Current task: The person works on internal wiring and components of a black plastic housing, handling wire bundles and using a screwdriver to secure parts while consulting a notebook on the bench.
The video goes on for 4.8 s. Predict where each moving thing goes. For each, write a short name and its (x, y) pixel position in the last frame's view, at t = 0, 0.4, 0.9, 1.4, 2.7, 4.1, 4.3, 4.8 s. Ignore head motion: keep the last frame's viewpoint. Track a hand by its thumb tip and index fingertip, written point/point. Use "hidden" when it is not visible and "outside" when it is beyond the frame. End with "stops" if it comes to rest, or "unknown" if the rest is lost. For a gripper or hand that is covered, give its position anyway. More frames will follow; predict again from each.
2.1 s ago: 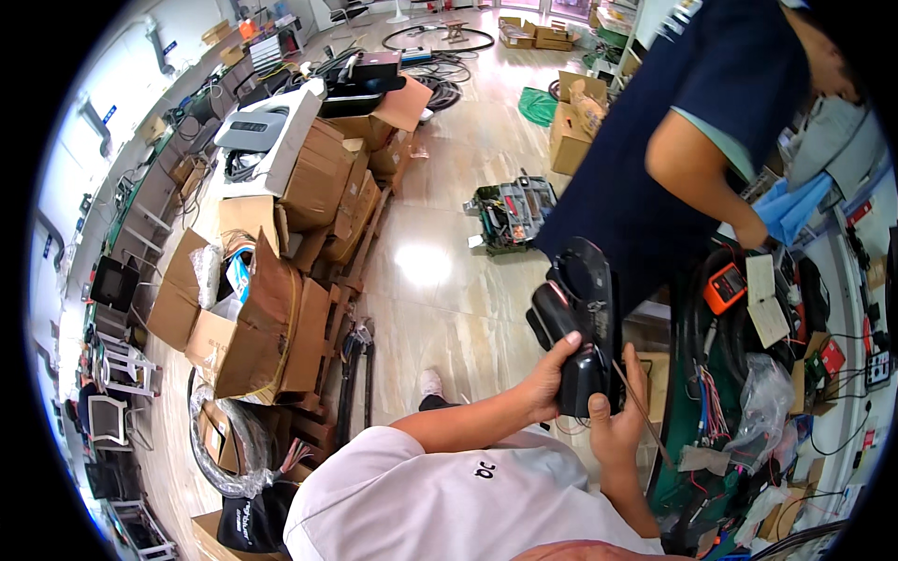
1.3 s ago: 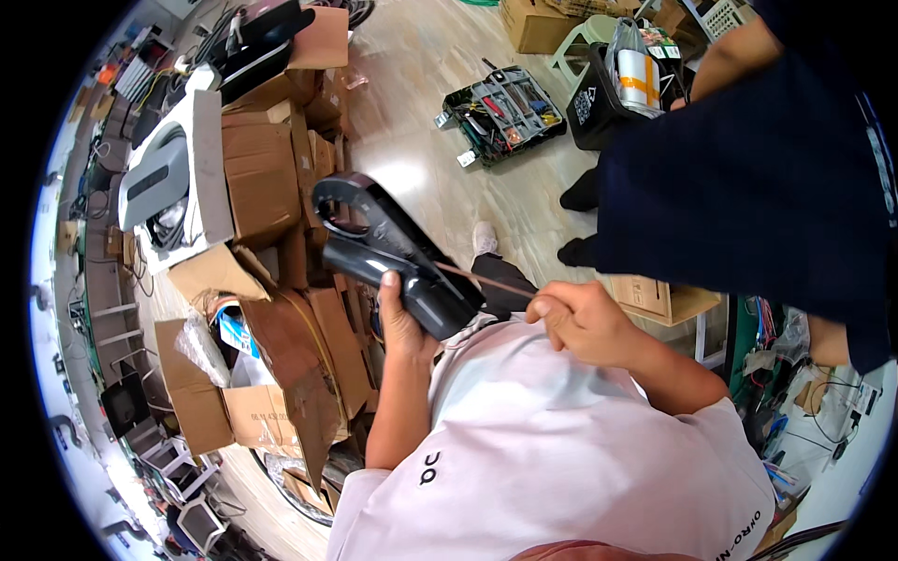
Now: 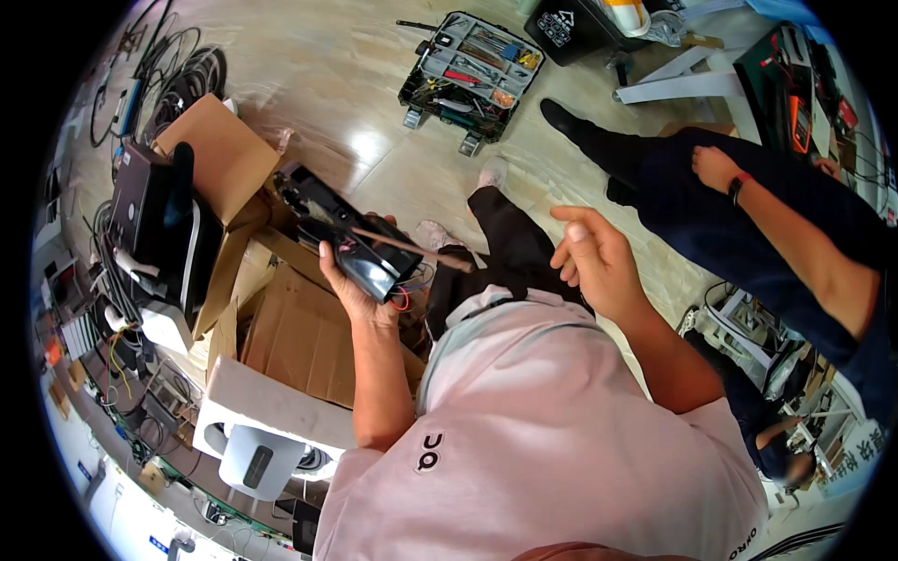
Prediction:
black plastic housing: (347, 236) (343, 126) (354, 77) (343, 64) (335, 67) stops
long thin screwdriver shaft: (410, 248) (373, 150) (354, 54) (333, 42) hidden (326, 30) (327, 32) (328, 38)
left hand: (320, 245)/(363, 218) (318, 129)/(354, 111) (334, 74)/(353, 63) (328, 58)/(340, 50) (318, 63)/(330, 54) (315, 71)/(323, 61) stops
right hand: (565, 228)/(551, 219) (511, 153)/(515, 158) (469, 129)/(475, 127) (469, 119)/(474, 110) (454, 120)/(464, 111) (452, 100)/(452, 93) (452, 103)/(450, 94) (448, 115)/(450, 113)

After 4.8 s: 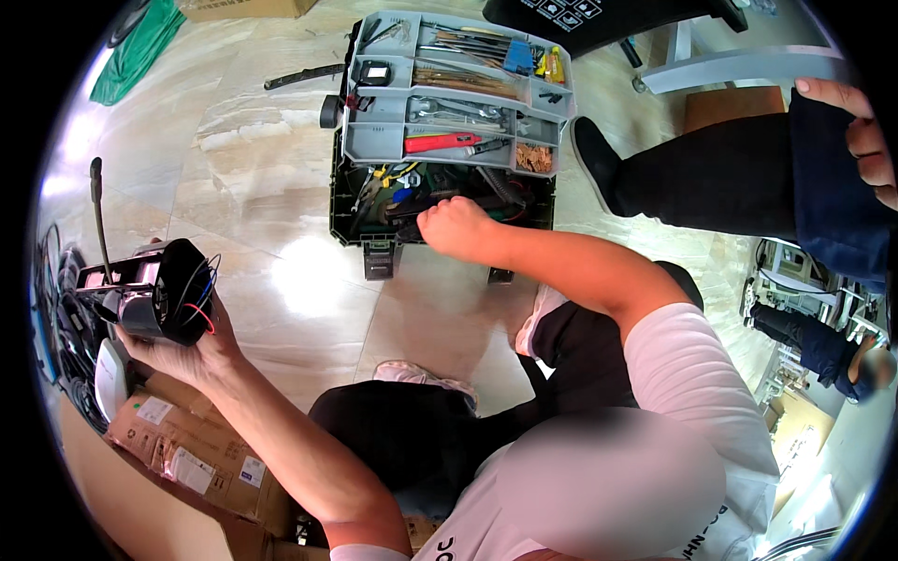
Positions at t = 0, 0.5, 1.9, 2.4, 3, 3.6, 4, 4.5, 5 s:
black plastic housing: (154, 292) (148, 286) (218, 200) (222, 192) (220, 190) (244, 184) (252, 179) stops
long thin screwdriver shaft: (100, 222) (81, 214) (339, 107) (362, 106) (376, 116) (397, 117) (399, 121) (398, 136) (407, 134)
grey screwdriver handle with silver cap: hidden hidden (502, 93) (498, 107) (504, 126) (519, 132) (519, 141) (521, 128) (515, 127)
black crimping pliers: (414, 209) (452, 204) stops
left hand: (124, 326)/(132, 260) (119, 321)/(118, 275) (186, 219)/(221, 173) (200, 211)/(238, 169) (206, 208)/(244, 177) (225, 200)/(265, 167) (233, 196)/(274, 168) (235, 194)/(278, 169) (242, 200)/(274, 176)
right hand: (440, 230)/(443, 223) (515, 243)/(513, 240) (470, 100)/(460, 90) (511, 72)/(464, 82) (494, 92)/(464, 108) (527, 72)/(462, 117) (497, 120)/(470, 123) (485, 142)/(493, 116) (520, 91)/(480, 128)

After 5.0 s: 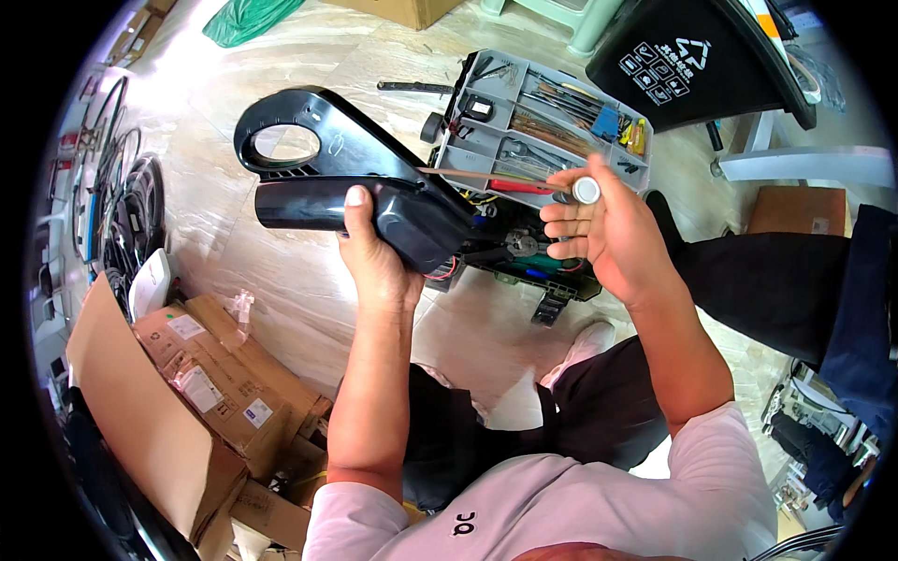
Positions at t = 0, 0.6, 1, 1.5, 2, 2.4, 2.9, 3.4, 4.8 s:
long thin screwdriver shaft: (494, 177) (507, 200) (509, 200) (502, 201) (508, 200) (503, 192) (497, 183) (503, 187) (488, 184)
grey screwdriver handle with silver cap: (581, 192) (591, 231) (590, 230) (605, 201) (598, 208) (586, 191) (576, 183) (588, 192) (584, 184)
left hand: (349, 188)/(377, 177) (361, 198)/(388, 179) (365, 196)/(394, 175) (355, 194)/(393, 175) (348, 190)/(388, 173) (344, 189)/(389, 172) (339, 183)/(387, 169) (341, 183)/(393, 170) (332, 183)/(363, 168)
right hand: (590, 163)/(553, 186) (573, 194)/(557, 201) (576, 196)/(551, 196) (574, 200)/(555, 202) (640, 171)/(550, 206) (609, 185)/(542, 193) (599, 210)/(540, 180) (613, 199)/(556, 189) (564, 188)/(547, 196)

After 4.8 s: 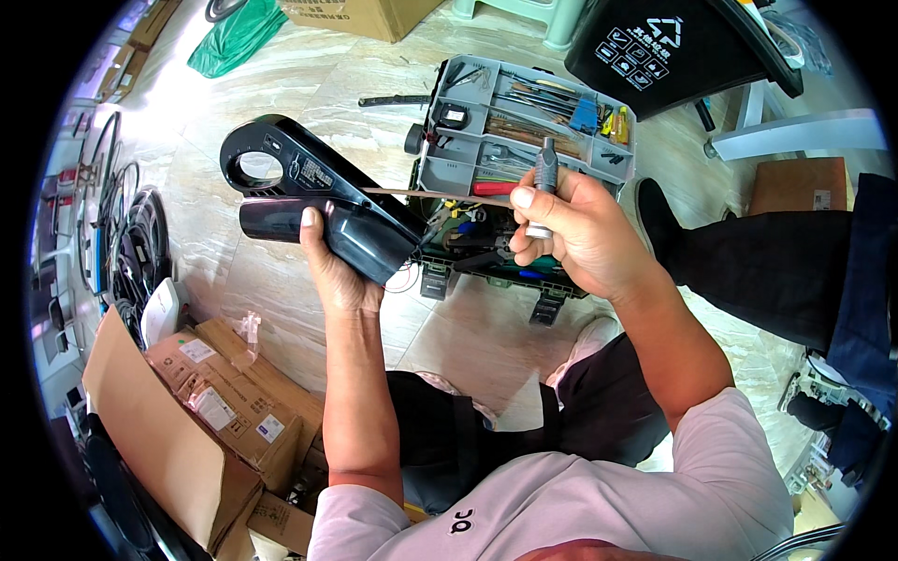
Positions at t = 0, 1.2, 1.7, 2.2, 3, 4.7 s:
black plastic housing: (323, 198) (318, 201) (285, 218) (288, 216) (298, 210) (311, 207)
long thin screwdriver shaft: (446, 196) (445, 186) (389, 192) (407, 200) (416, 253) (425, 203)
grey screwdriver handle with silver cap: (544, 185) (539, 168) (556, 200) (543, 207) (534, 303) (543, 222)
left hand: (307, 210)/(338, 191) (302, 210)/(334, 193) (265, 230)/(295, 203) (269, 229)/(303, 201) (285, 230)/(316, 204) (296, 213)/(331, 196)
right hand: (521, 191)/(510, 201) (519, 184)/(511, 191) (569, 209)/(549, 195) (550, 209)/(535, 206) (516, 290)/(502, 328) (559, 189)/(546, 228)

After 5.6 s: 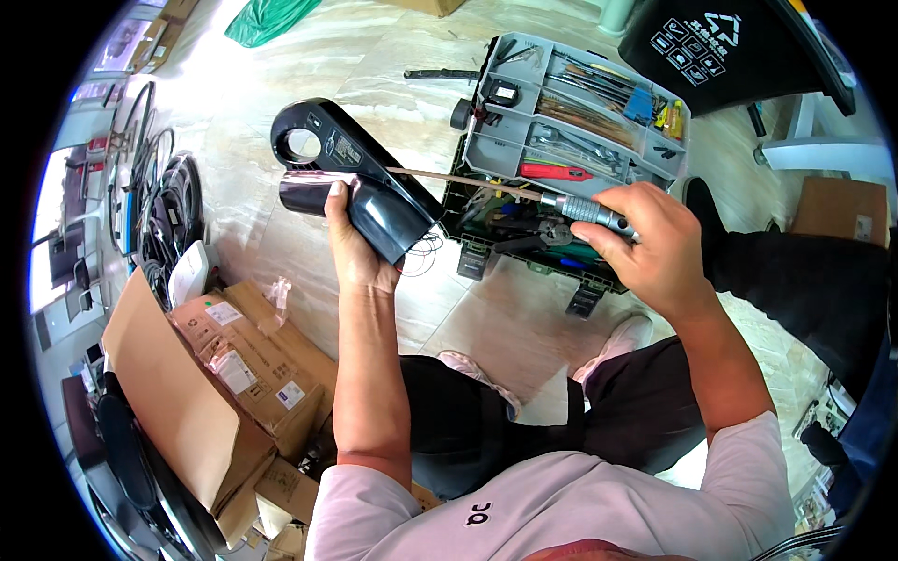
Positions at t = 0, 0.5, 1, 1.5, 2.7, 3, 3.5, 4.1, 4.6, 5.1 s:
black plastic housing: (354, 178) (354, 177) (357, 175) (356, 173) (356, 173) (356, 173) (363, 174) (350, 169) (430, 322) hidden
long thin screwdriver shaft: (466, 181) (469, 170) (476, 161) (478, 168) (479, 165) (480, 168) (480, 162) (484, 167) (775, 432) hidden
grey screwdriver handle with silver cap: (592, 213) (603, 193) (606, 181) (600, 190) (609, 189) (600, 192) (613, 186) (605, 197) (819, 424) hidden
left hand: (336, 181)/(372, 170) (336, 180)/(375, 165) (339, 178)/(382, 162) (339, 178)/(378, 163) (339, 177)/(376, 164) (339, 177)/(376, 164) (340, 175)/(378, 162) (335, 175)/(378, 159) (392, 342)/(485, 316) unknown
right hand: (583, 218)/(608, 209) (602, 187)/(612, 203) (620, 164)/(612, 191) (607, 185)/(612, 196) (609, 178)/(606, 200) (602, 197)/(606, 196) (608, 179)/(615, 187) (610, 186)/(613, 213) (845, 414)/(809, 421) unknown

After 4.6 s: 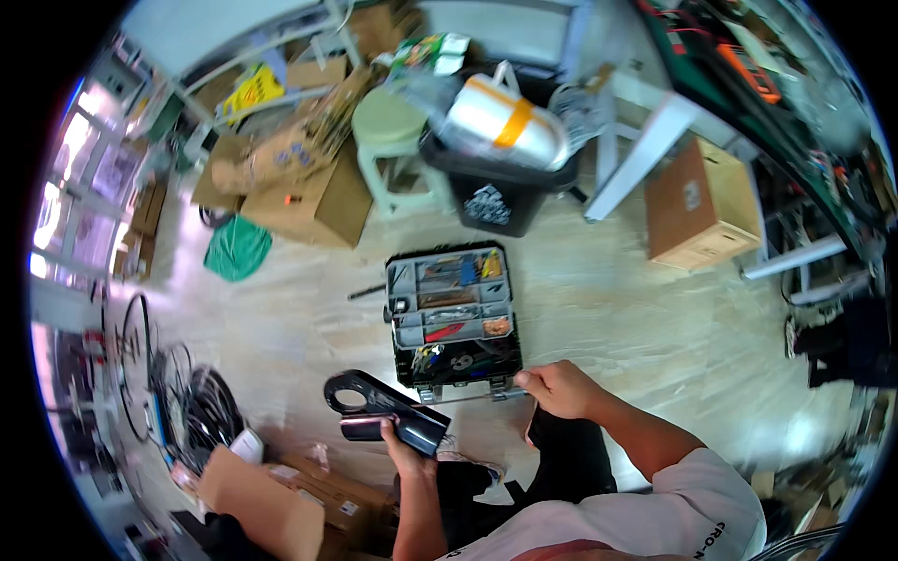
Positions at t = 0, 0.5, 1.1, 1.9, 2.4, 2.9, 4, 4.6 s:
black plastic housing: (389, 412) (720, 204) (821, 115) (815, 63) (825, 61) (819, 58) hidden hidden
long thin screwdriver shaft: (459, 400) (868, 275) hidden hidden hidden hidden hidden hidden
grey screwdriver handle with silver cap: (515, 390) (887, 329) hidden hidden hidden hidden hidden hidden
left hand: (380, 419)/(404, 407) (735, 204)/(723, 216) (825, 106)/(822, 127) (818, 58)/(810, 62) unknown

